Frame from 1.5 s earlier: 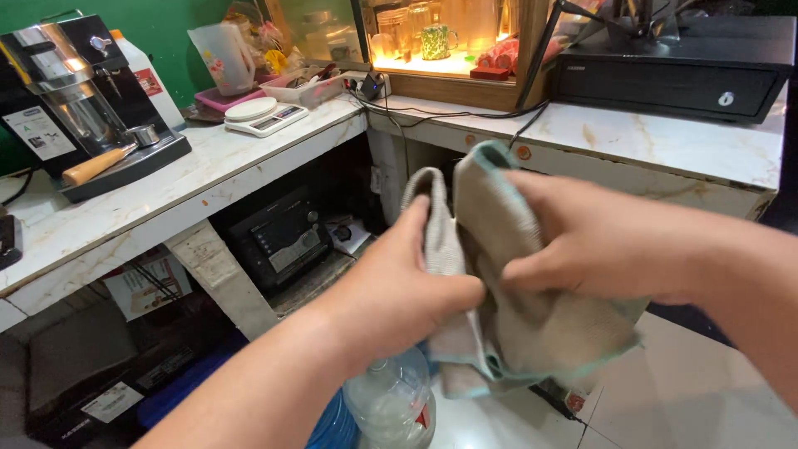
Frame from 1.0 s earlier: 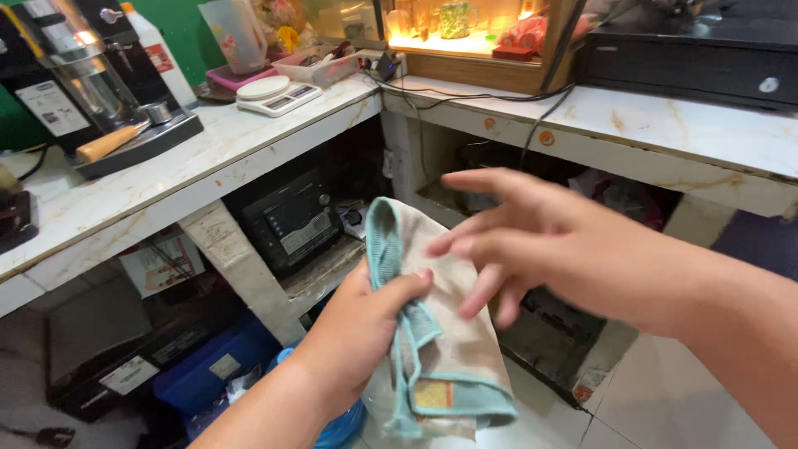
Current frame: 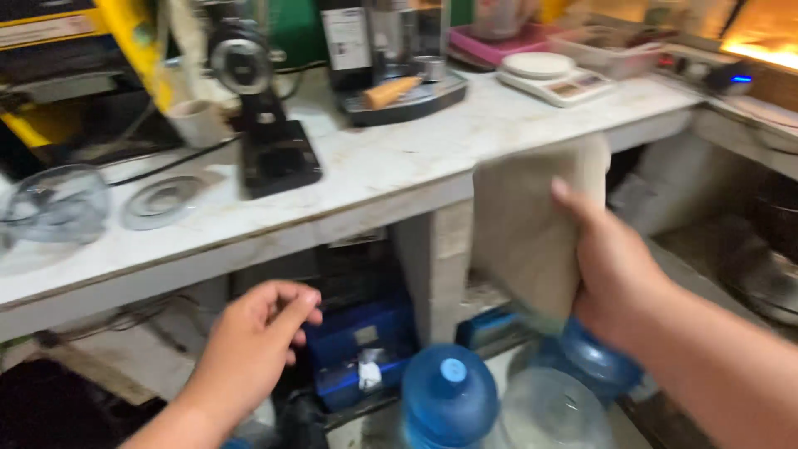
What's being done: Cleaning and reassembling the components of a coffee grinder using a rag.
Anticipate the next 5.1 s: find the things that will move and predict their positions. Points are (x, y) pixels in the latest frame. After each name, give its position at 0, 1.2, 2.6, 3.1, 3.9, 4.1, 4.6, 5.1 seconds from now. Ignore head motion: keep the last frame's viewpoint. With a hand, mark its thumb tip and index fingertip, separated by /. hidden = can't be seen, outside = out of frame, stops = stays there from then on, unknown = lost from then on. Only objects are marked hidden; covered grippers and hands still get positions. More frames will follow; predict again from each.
beige rag with teal trim: (536, 231) (311, 147) (280, 172) (284, 181) (327, 195) (331, 193) (349, 166) (342, 187)
left hand: (308, 291)/(313, 305) (230, 209)/(225, 188) (242, 213)/(216, 201) (240, 209)/(230, 199) (238, 208)/(226, 183) (240, 206)/(232, 176) (270, 190)/(252, 165) (260, 173)/(255, 163)
right hand: (553, 185)/(518, 199) (243, 175)/(245, 145) (223, 183)/(227, 170) (229, 165)/(241, 154) (277, 153)/(289, 150) (295, 149)/(304, 138) (310, 120)/(318, 112) (310, 137)/(315, 135)

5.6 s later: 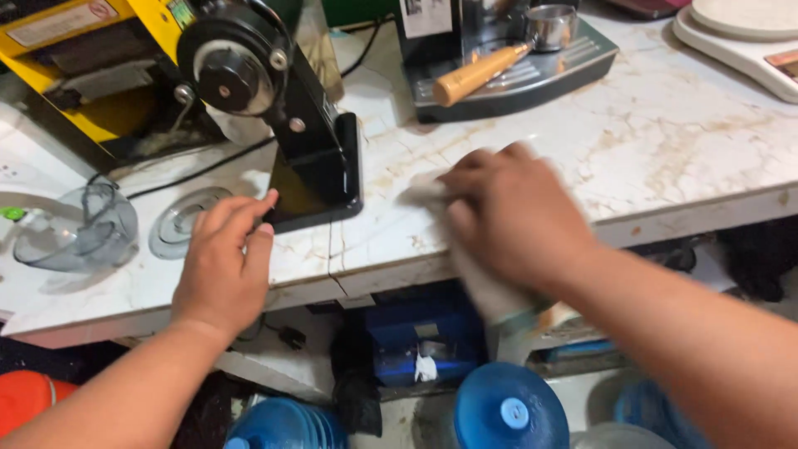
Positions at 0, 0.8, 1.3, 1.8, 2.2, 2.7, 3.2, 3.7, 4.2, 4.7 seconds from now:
beige rag with teal trim: (480, 262) (293, 274) (241, 324) (416, 207) (400, 365) (252, 278) (307, 374) (409, 299) (572, 181) (645, 194)
round clear plastic hopper lid: (187, 221) (187, 221) (187, 221) (187, 221) (187, 221) (187, 221) (187, 221) (237, 215) (236, 233) (301, 184)
left hand: (268, 232)/(273, 201) (247, 358)/(250, 370) (222, 381)/(268, 345) (261, 428)/(296, 412) unknown
right hand: (452, 212)/(443, 190) (212, 294)/(211, 256) (208, 247)/(212, 250) (381, 139)/(385, 109) (353, 282)/(325, 243) (219, 235)/(231, 207) (276, 301)/(252, 276) (401, 252)/(375, 219) (570, 142)/(568, 111) (639, 187)/(608, 148)

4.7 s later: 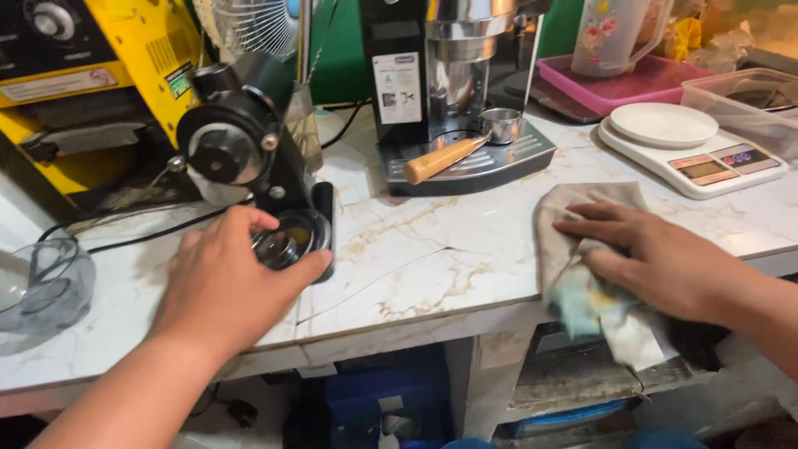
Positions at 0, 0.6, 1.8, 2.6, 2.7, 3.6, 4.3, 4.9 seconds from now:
beige rag with teal trim: (592, 262) (608, 217) stops
round clear plastic hopper lid: (287, 241) (352, 277) (369, 272) (166, 278) (150, 258) outside hidden hidden
clear plastic grinder hopper: (44, 289) (44, 289) (34, 287) (122, 300) (85, 291) (174, 24) (190, 41) (217, 44)
left hand: (324, 261)/(263, 225) (385, 362)/(294, 213) (87, 301)/outside (162, 358)/(89, 178) (124, 351)/(46, 152) (162, 12)/outside outside (244, 290)/(235, 222)
right hand: (587, 257)/(560, 221) (349, 293)/(353, 237) (355, 272)/(360, 234) (60, 383)/(155, 195) (46, 357)/(154, 165) (316, 188)/(310, 195) (219, 16)/(242, 31) (273, 291)/(325, 221)

